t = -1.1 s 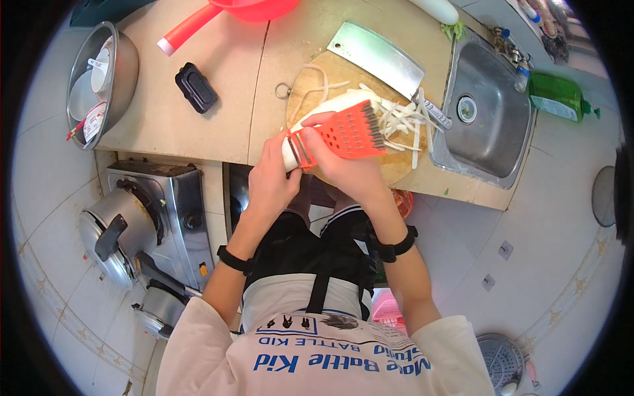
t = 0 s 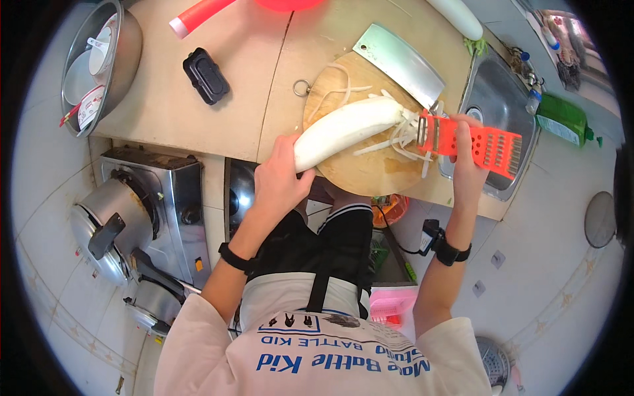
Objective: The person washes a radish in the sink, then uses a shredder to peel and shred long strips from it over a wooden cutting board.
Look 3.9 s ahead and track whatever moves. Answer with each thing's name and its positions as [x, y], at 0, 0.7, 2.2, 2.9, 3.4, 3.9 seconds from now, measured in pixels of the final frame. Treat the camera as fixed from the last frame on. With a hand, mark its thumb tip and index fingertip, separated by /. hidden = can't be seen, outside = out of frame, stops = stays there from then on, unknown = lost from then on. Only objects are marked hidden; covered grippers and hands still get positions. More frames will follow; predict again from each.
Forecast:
orange handheld shredder: [470, 144] [419, 169] [389, 162] [414, 157] [426, 155] [440, 176]
left hand: [312, 167]/[301, 139] [324, 159]/[316, 135] [325, 172]/[317, 136] [322, 168]/[319, 134] [306, 173]/[328, 151] [315, 173]/[307, 140]
right hand: [459, 126]/[452, 123] [415, 154]/[395, 160] [388, 145]/[368, 142] [425, 140]/[405, 129] [445, 145]/[416, 129] [459, 165]/[434, 154]

